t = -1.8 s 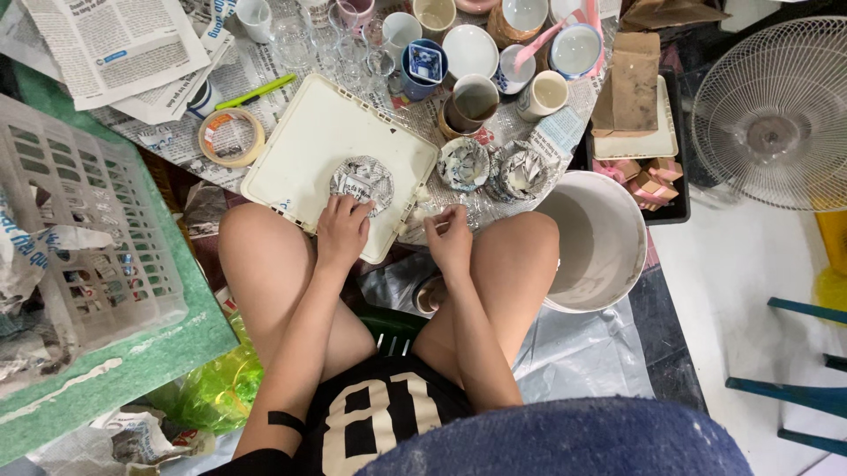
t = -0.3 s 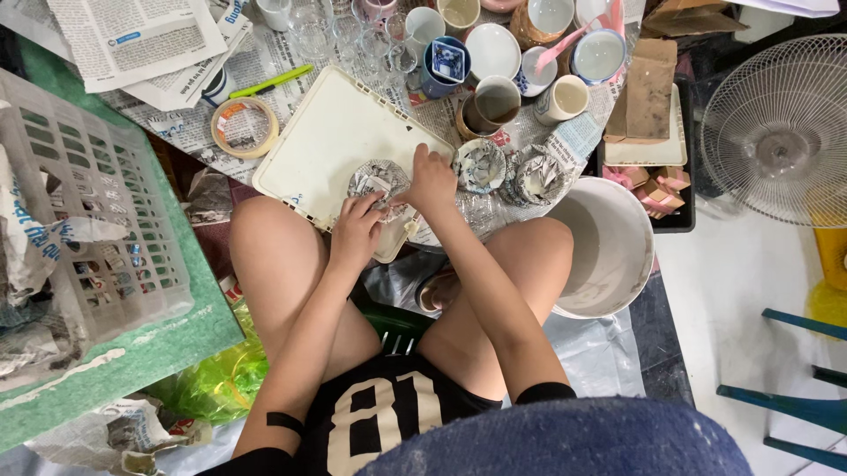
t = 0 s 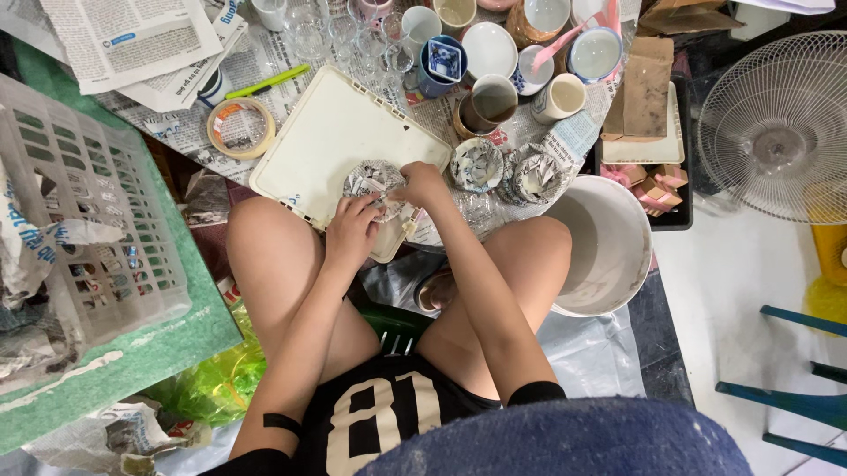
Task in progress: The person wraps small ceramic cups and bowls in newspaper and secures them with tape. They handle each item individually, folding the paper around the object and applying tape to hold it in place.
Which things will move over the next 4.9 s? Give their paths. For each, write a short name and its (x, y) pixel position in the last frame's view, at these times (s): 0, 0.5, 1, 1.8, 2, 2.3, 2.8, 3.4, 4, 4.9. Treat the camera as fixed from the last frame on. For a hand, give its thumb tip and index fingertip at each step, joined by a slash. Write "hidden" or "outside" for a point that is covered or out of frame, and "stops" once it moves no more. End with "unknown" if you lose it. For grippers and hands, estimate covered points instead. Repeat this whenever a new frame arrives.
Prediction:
left hand: (374, 224)/(380, 214) (372, 225)/(379, 212) (368, 223)/(376, 216) (368, 223)/(375, 213) (368, 223)/(374, 213) (369, 224)/(375, 215) (369, 224)/(374, 216) (368, 224)/(373, 219) (361, 227)/(370, 205) (372, 210)/(340, 196)
right hand: (392, 197)/(404, 172) (433, 175)/(435, 164) (434, 191)/(440, 172) (395, 188)/(389, 177) (384, 184)/(375, 173) (391, 191)/(377, 178) (387, 207)/(379, 184) (400, 211)/(386, 194) (398, 204)/(384, 187) (408, 223)/(425, 218)

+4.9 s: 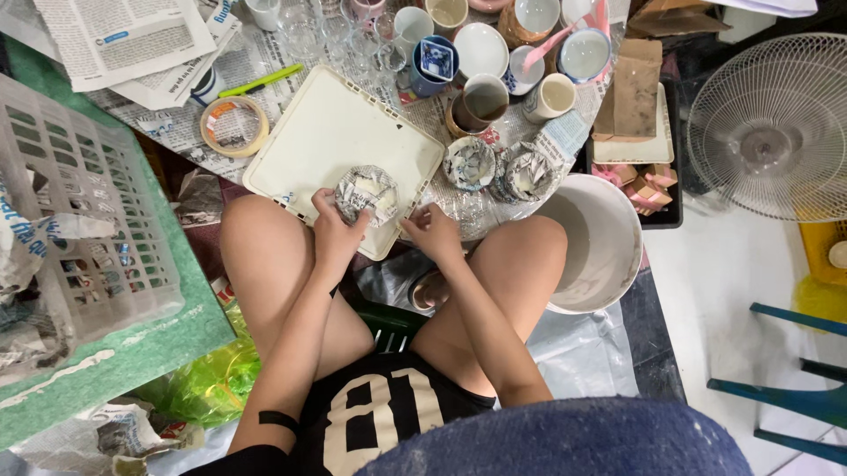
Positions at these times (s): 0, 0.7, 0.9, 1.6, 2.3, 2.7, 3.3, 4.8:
left hand: (367, 211)/(336, 196) (371, 227)/(370, 213) (367, 231)/(367, 201) (371, 223)/(374, 213) (366, 231)/(383, 207) (365, 231)/(381, 207) (365, 226)/(379, 204) (375, 227)/(382, 210)
right hand: (404, 224)/(420, 218) (427, 206)/(433, 200) (388, 224)/(392, 209) (385, 214)/(391, 209) (391, 204)/(387, 194) (394, 191)/(395, 181) (372, 198)/(379, 180) (383, 187)/(395, 179)

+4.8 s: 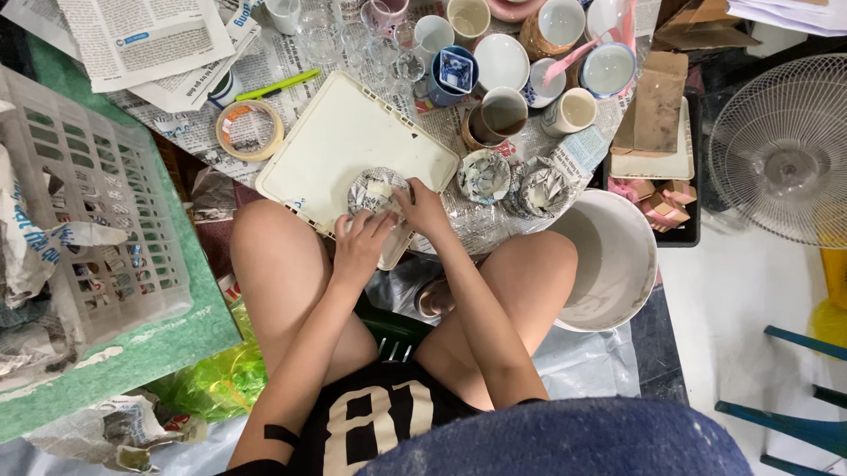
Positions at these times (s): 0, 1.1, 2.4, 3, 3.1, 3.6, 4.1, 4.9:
newspaper-wrapped bowl: (379, 196) (380, 200) (502, 177) (494, 184) stops
ceramic cup with dark interior: (503, 112) (503, 112) (503, 112) (503, 112) (498, 120) (514, 119) (400, 181) (397, 184)
large newspaper sheet with photos: (146, 36) (146, 36) (146, 36) (146, 36) (146, 36) (146, 36) (146, 36) outside
folded newspaper sheet: (193, 82) (193, 82) (193, 82) (193, 82) (193, 82) (193, 82) (193, 82) outside
left hand: (382, 231)/(390, 215) (365, 216)/(345, 194) (365, 212)/(374, 211) (373, 220)/(378, 218) (381, 224)/(384, 222) (393, 230)/(391, 226) (374, 219)/(373, 212) outside
right hand: (392, 191)/(405, 183) (407, 173)/(399, 172) (522, 164)/(525, 155) (501, 143)/(533, 119) (484, 140)/(525, 103) (488, 134)/(541, 92) (385, 204)/(409, 151) (385, 210)/(403, 161)

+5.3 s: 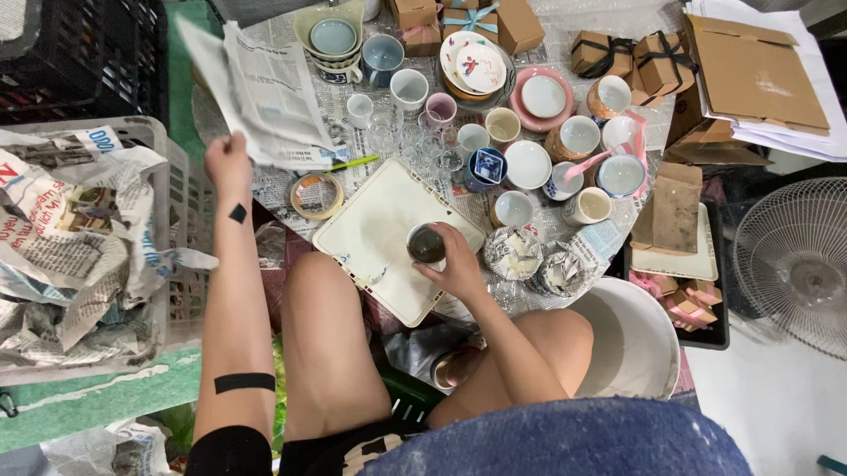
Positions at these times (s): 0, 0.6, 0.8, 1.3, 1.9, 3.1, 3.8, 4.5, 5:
ceramic cup with dark interior: (426, 245) (426, 244) (424, 246) (469, 223) (463, 222) hidden hidden (441, 227) (418, 221)
newspaper sheet with blue headline and blue text box: hidden hidden hidden hidden hidden (448, 201) (497, 212) (554, 210) (526, 213)
large newspaper sheet with photos: (258, 93) (256, 93) (258, 90) (375, 187) (396, 206) (388, 221) (159, 111) (328, 90) (328, 90)
folded newspaper sheet: (285, 132) (291, 124) (290, 118) (294, 103) (338, 109) (338, 109) (338, 109) hidden hidden
left hand: (239, 131)/(243, 140) (240, 103)/(215, 102) (250, 83)/(225, 80) (411, 267)/(405, 262) (361, 214)/(354, 203) (371, 255)/(366, 255) (196, 159)/(190, 141) (387, 197)/(370, 155) (433, 241)/(413, 196)
right hand: (415, 265)/(431, 225) (414, 267)/(432, 227) (414, 268)/(430, 227) (445, 238)/(483, 206) (443, 237)/(480, 204) (429, 258)/(423, 258) (531, 239)/(528, 229) (562, 254)/(566, 249) (548, 249)/(550, 237)

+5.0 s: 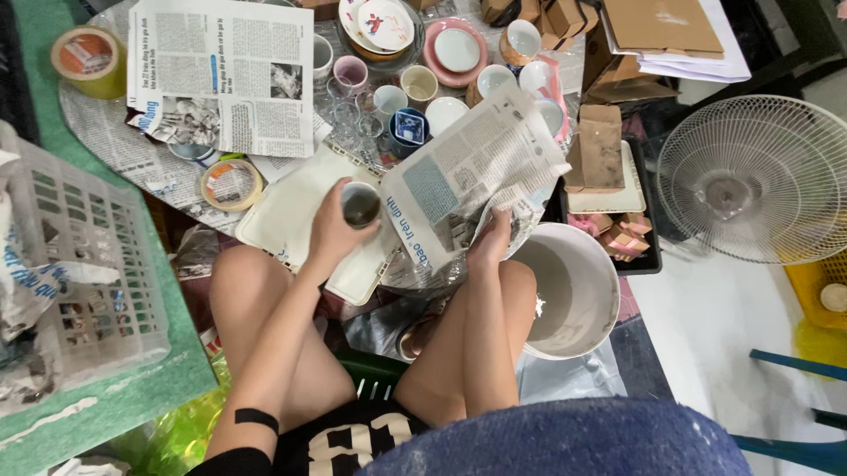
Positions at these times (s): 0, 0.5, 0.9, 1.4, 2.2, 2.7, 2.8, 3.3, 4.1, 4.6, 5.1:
ceramic cup with dark interior: (359, 205) (336, 203) hidden hidden hidden hidden hidden hidden (360, 235) (370, 207) (378, 181)
newspaper sheet with blue headline and blue text box: (470, 178) (414, 196) (335, 192) (343, 214) (343, 215) (347, 201) (352, 190) (356, 205) (362, 210) (389, 198) (475, 206)
left hand: (378, 223)/(348, 179) (360, 222)/(322, 180) (262, 209)/(274, 197) (277, 251)/(259, 236) (348, 248)/(340, 207) (355, 253)/(344, 204) (352, 248)/(345, 219) (337, 248)/(343, 213) (358, 252)/(340, 231) (359, 253)/(324, 205) (403, 254)/(386, 197)
right hand: (496, 211)/(497, 199) (463, 213)/(448, 208) (398, 207)/(389, 201) (352, 230)/(345, 211) (352, 235)/(347, 217) (360, 247)/(361, 230) (359, 244)/(363, 233) (362, 243)/(360, 233) (377, 230)/(387, 209) (421, 205)/(452, 174) (525, 224)/(552, 207)

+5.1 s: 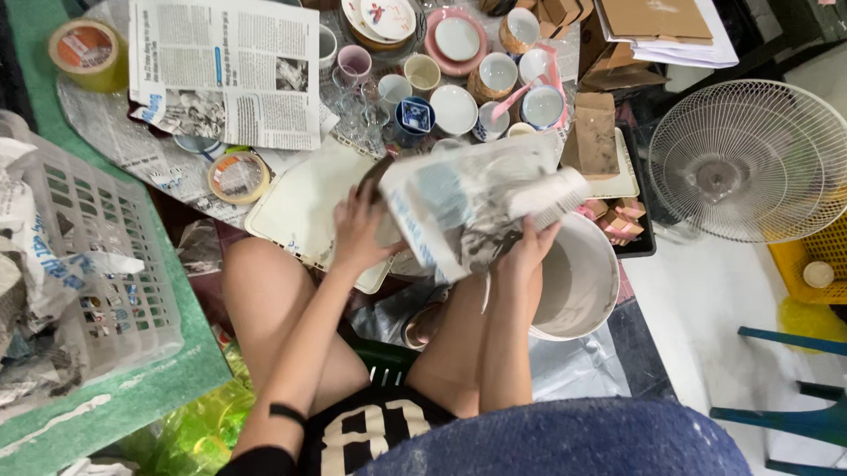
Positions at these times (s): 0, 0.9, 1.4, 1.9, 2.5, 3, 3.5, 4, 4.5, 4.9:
ceramic cup with dark interior: (379, 178) (228, 222) (367, 227) (354, 227) (345, 231) (347, 231) (360, 241) (356, 238) (355, 239) (362, 241)
newspaper sheet with blue headline and blue text box: (476, 201) (350, 232) (356, 237) (329, 228) (316, 220) (318, 215) (333, 212) (335, 210) (342, 207) (342, 208)
left hand: (405, 250)/(388, 194) (278, 235)/(221, 217) (388, 244)/(356, 208) (373, 240)/(337, 208) (370, 244)/(343, 212) (366, 248)/(325, 213) (371, 268)/(364, 248) (360, 236)/(361, 230) (354, 246)/(334, 217) (370, 264)/(347, 230)
right hand: (526, 218)/(552, 200) (405, 213)/(407, 197) (406, 212)/(414, 198) (381, 216)/(380, 209) (365, 230)/(350, 214) (363, 244)/(359, 227) (387, 235)/(394, 206) (372, 241)/(369, 216) (372, 234)/(363, 210) (378, 235)/(362, 217)

